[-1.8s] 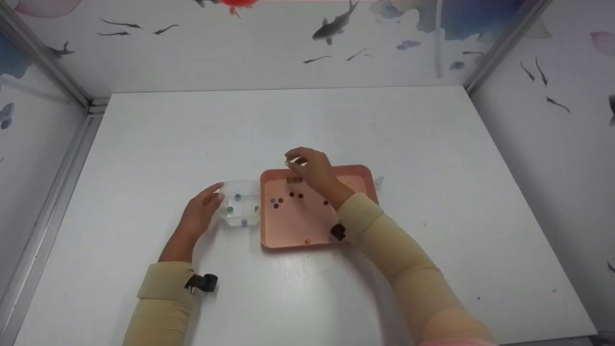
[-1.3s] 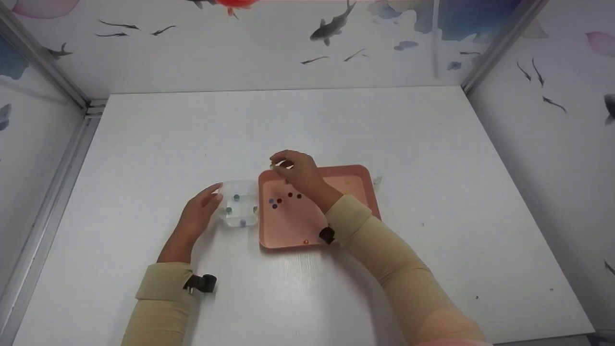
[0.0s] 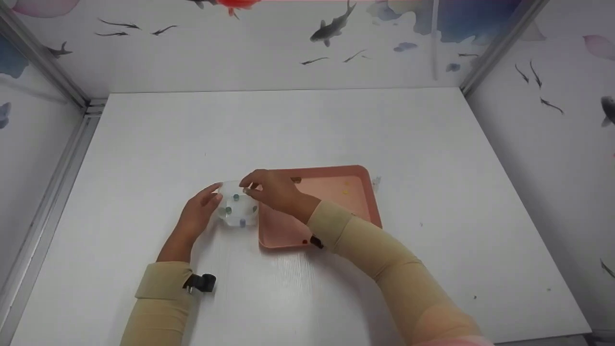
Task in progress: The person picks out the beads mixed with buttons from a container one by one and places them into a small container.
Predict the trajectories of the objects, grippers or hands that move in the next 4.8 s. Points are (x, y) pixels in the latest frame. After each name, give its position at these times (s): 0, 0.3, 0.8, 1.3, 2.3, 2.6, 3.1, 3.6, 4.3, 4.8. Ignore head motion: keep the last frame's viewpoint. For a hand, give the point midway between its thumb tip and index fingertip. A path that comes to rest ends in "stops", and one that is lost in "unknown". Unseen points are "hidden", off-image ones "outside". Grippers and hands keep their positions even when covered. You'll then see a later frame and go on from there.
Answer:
yellow-green glass bead: (245, 190) (241, 194) (237, 197) (236, 199) (230, 209) stops
right hand: (249, 191) (245, 194) (242, 198) (242, 200) (243, 191) (249, 187) (263, 178) (274, 173) (289, 167) (293, 166)

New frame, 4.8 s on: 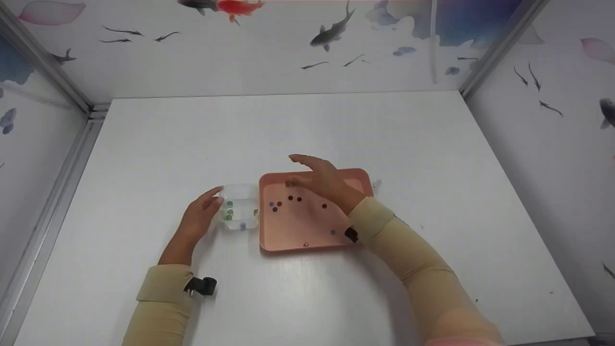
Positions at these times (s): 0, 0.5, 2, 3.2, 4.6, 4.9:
right hand: (294, 170) (299, 170) (312, 184) (310, 181) (310, 180) (309, 176)

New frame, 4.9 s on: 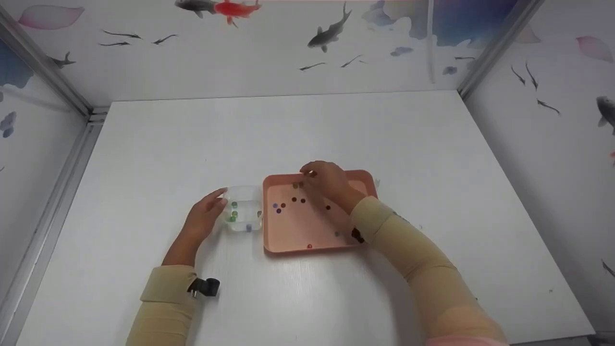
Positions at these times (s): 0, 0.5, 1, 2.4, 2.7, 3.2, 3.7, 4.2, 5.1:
dark green glass bead: (305, 174) (304, 170) (298, 166) (266, 174) (260, 177) (252, 182) (247, 188) (244, 192) (241, 203)
right hand: (307, 177) (307, 169) (301, 165) (272, 172) (265, 175) (256, 180) (250, 187) (248, 193) (246, 198)

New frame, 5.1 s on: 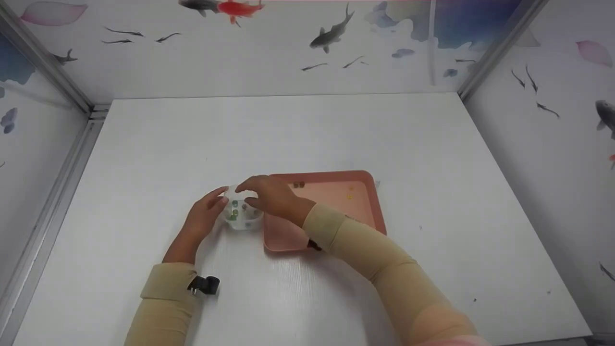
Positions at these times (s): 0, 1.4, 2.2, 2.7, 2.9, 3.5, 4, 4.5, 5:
right hand: (247, 197) (269, 179) (290, 174) (299, 171) (301, 170) (306, 168) (308, 168) (306, 172) (305, 177)

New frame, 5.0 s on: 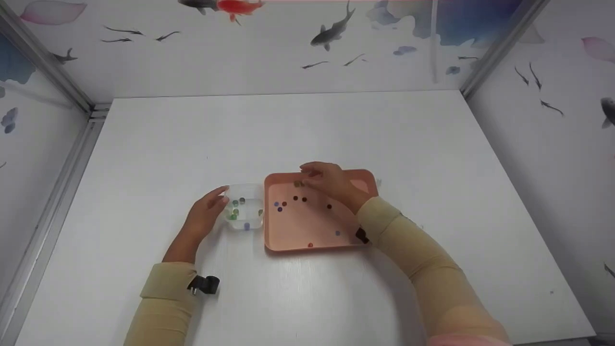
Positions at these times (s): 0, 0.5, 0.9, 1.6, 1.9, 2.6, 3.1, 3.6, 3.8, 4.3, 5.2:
dark green glass bead: (302, 183) (302, 183) (302, 183) (302, 183) (302, 183) (303, 184) (302, 183) (302, 183) (302, 183) (301, 180) (299, 167)

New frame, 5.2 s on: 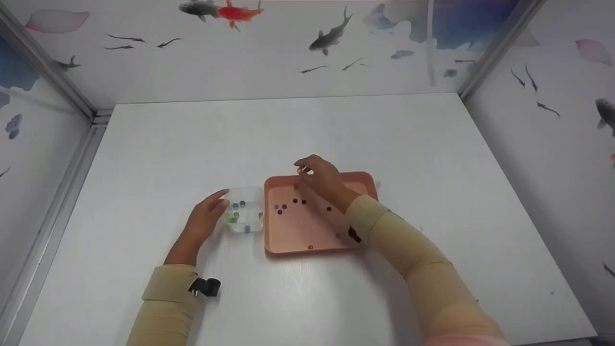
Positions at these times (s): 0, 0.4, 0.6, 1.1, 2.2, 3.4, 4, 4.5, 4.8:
dark green glass bead: (299, 170) (297, 166) (295, 165) (288, 164) (264, 174) (246, 189) (244, 196) (243, 200) (243, 202)
right hand: (301, 170) (298, 166) (297, 165) (291, 164) (268, 173) (250, 188) (248, 197) (247, 201) (247, 204)

